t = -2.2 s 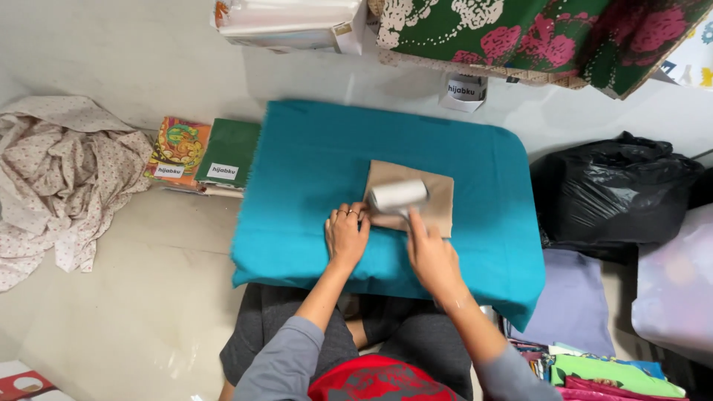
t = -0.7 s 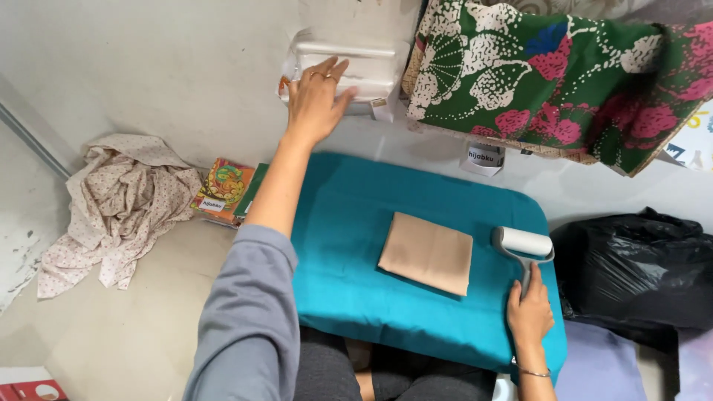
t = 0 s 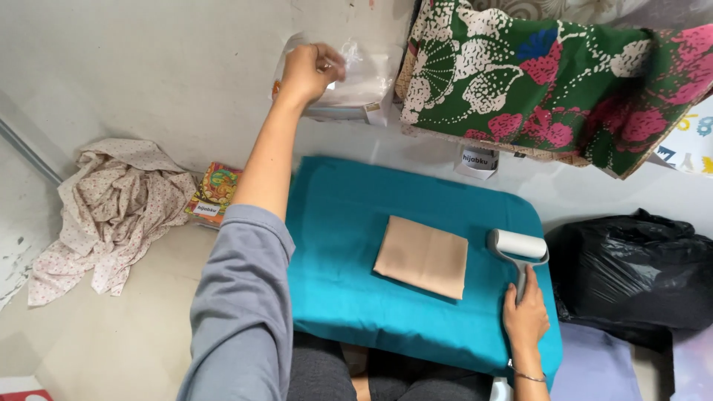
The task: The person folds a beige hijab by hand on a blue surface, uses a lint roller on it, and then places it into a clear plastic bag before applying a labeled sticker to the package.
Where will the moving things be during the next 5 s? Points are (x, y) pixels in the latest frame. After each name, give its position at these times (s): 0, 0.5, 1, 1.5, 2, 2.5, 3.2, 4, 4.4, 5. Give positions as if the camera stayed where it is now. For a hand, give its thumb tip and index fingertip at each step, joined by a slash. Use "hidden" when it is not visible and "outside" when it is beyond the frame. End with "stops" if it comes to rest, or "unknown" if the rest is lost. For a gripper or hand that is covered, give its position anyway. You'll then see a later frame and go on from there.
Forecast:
clear plastic bag: hidden hidden hidden (344, 63) (365, 29) (435, 213) (376, 304) (339, 237) (351, 257) (337, 266)
left hand: (334, 71)/(343, 67) (334, 31)/(335, 60) (356, 72)/(328, 68) (353, 62)/(327, 39) outside (387, 237)/(386, 247) (334, 288)/(306, 293) (395, 311)/(391, 286) (363, 285)/(364, 284) (327, 279)/(326, 279)
right hand: (513, 287)/(530, 265) (511, 287)/(530, 266) (509, 289)/(530, 266) (511, 288)/(531, 266) (512, 290)/(532, 266) (445, 311)/(494, 271) (429, 287)/(419, 288) (398, 289)/(400, 288) (397, 291)/(393, 290) (446, 259)/(460, 254)

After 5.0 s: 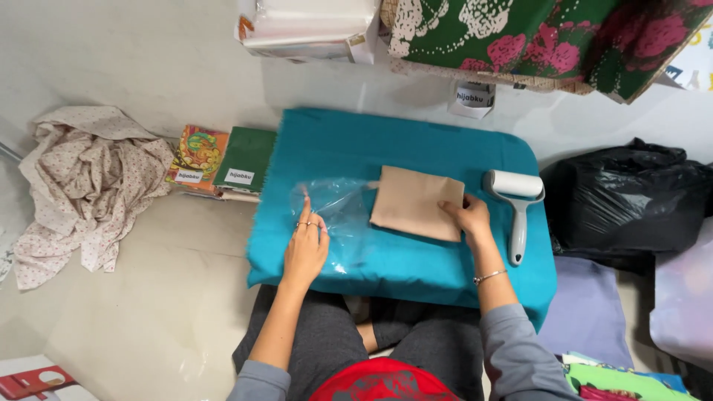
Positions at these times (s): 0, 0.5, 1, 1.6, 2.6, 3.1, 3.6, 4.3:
folded beige hijab: (418, 204) (424, 190) (428, 228) (425, 230) (455, 210) (429, 250) (416, 242) (404, 232)
clear plastic bag: (332, 219) (302, 197) (310, 187) (322, 184) (337, 187) (361, 192) (347, 201) (363, 189)
left hand: (323, 233)/(322, 233) (297, 204)/(279, 196) (332, 217)/(326, 216) (349, 214)/(350, 211) (367, 221)/(370, 216) (382, 243)/(402, 221) (387, 245)/(402, 220) (400, 246)/(415, 228)
right hand: (442, 203)/(455, 197) (452, 187)/(459, 177) (461, 232)/(462, 215) (446, 234)/(440, 224) (468, 231)/(466, 224) (437, 264)/(437, 257) (430, 262)/(427, 256) (410, 245)/(411, 239)

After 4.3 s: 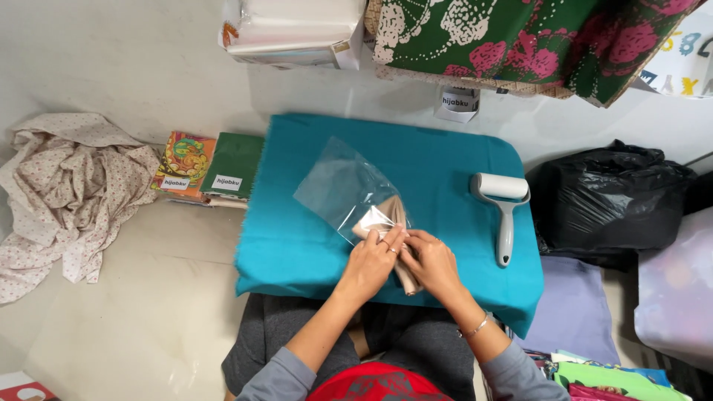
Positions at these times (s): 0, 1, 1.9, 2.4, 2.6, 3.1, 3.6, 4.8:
folded beige hijab: (392, 237) (399, 250) (383, 229) (390, 234) (386, 240) (379, 217) (368, 204) (355, 199)
clear plastic bag: (351, 195) (333, 204) (356, 199) (368, 201) (370, 210) (373, 206) (367, 205) (370, 220)
left hand: (388, 252)/(404, 233) (390, 239)/(394, 208) (395, 228)/(387, 207) (364, 217)/(358, 217) (369, 222)/(355, 213) (376, 232)/(368, 228) (386, 263)/(357, 248) (372, 284)/(377, 247)
right hand: (399, 250)/(400, 244) (431, 261)/(439, 248) (417, 247)/(418, 235) (424, 247)/(427, 237) (412, 263)/(414, 258) (406, 235)/(412, 229) (396, 219)/(401, 213) (406, 245)/(403, 260)

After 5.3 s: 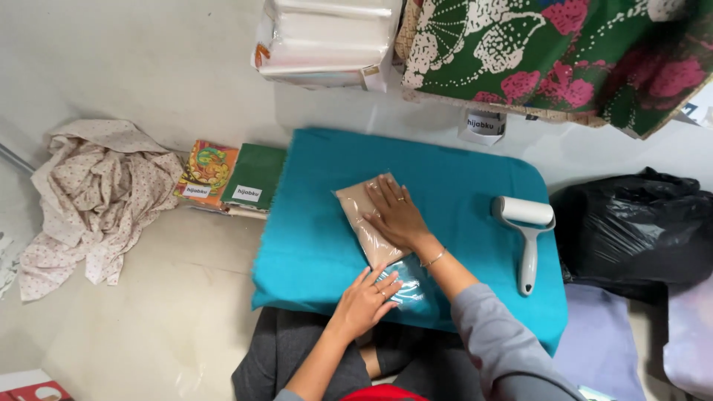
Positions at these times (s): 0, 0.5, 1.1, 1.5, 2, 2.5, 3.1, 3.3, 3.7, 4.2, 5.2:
folded beige hijab: (377, 222) (377, 222) (377, 222) (377, 222) (329, 291) (362, 262) (379, 261) stops
clear plastic bag: (384, 239) (384, 239) (384, 239) (385, 233) (350, 278) (389, 264) (425, 253) stops
white hijabku label: hidden hidden hidden hidden hidden hidden hidden hidden hidden (501, 135) (460, 263)
left hand: (395, 303)/(401, 284) (394, 300)/(401, 286) (387, 298)/(399, 285) (387, 290)/(398, 285) (348, 209)/(365, 196) (429, 251)/(435, 224) (400, 257)/(395, 232) (399, 258)/(395, 232) (399, 257)/(395, 232) (397, 256)/(395, 231) outside
right hand: (366, 214)/(367, 184) (364, 215)/(362, 190) (359, 211)/(362, 183) (366, 210)/(364, 189) (401, 345)/(384, 262) (442, 270)/(439, 261) (497, 143)/(492, 134) (490, 120)/(485, 115) (480, 132)/(478, 126) (502, 136)/(502, 136) (463, 262)/(465, 260)

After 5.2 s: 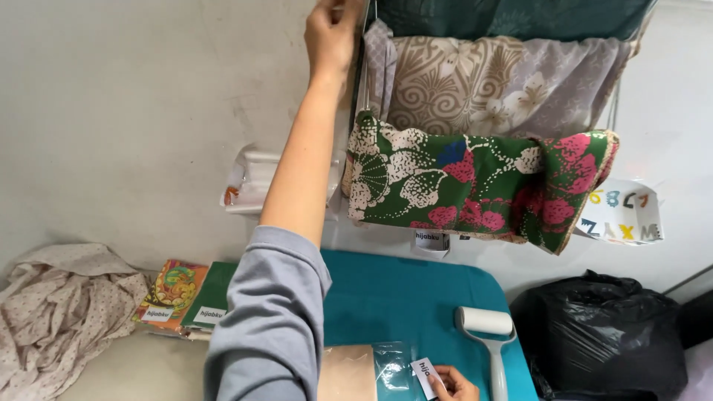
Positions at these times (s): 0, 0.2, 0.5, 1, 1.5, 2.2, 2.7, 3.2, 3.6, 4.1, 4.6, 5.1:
clear plastic bag: (369, 372) (369, 372) (369, 372) (369, 372) (369, 372) (369, 372) (342, 388) outside outside outside stops
white hijabku label: (426, 376) (424, 373) (424, 372) (422, 371) (423, 369) (432, 363) (447, 396) (383, 387) outside (343, 397) outside outside
left hand: outside/(356, 2) outside outside/(348, 9) (371, 3)/(362, 16) (331, 7)/(352, 19) (417, 354)/(407, 339) outside/(415, 387) outside outside outside outside outside
right hand: (427, 375)/(430, 373) (426, 372)/(428, 369) (426, 370)/(427, 367) (425, 370)/(425, 365) (426, 369)/(424, 363) (440, 366)/(436, 362) (453, 397)/(455, 383) (390, 386)/(392, 380) outside/(375, 400) outside/(351, 393) outside outside

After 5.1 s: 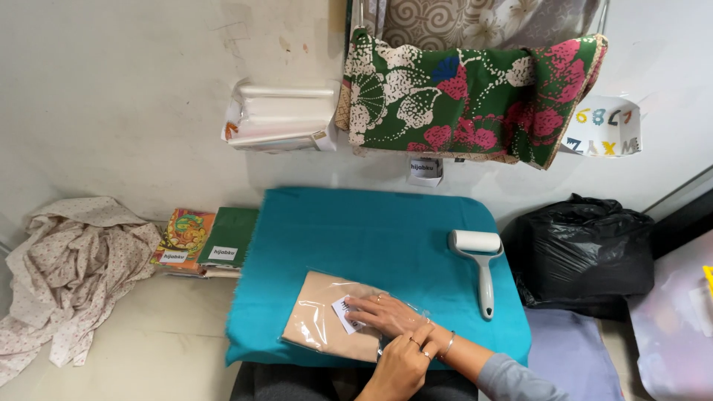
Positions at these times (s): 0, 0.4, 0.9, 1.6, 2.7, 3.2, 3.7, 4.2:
folded beige hijab: (335, 316) (335, 316) (335, 316) (335, 316) (335, 316) (335, 316) (335, 316) (351, 302)
clear plastic bag: (355, 320) (356, 320) (353, 318) (355, 320) (354, 319) (354, 319) (355, 317) (368, 299)
white hijabku label: (349, 314) (346, 313) (341, 310) (330, 309) (311, 299) (307, 291) stops
left hand: (420, 349)/(431, 345) (422, 355)/(438, 336) (424, 350)/(430, 353) (426, 354)/(431, 358) (343, 306)/(342, 296) (328, 310)/(320, 285) (350, 312)/(335, 285) (385, 285)/(386, 272)
right hand: (367, 320)/(349, 315) (358, 324)/(355, 321) (359, 320)/(355, 317) (358, 320)/(341, 314) (344, 337)/(338, 318) (329, 335)/(322, 311) (399, 337)/(387, 313) (444, 346)/(444, 294)

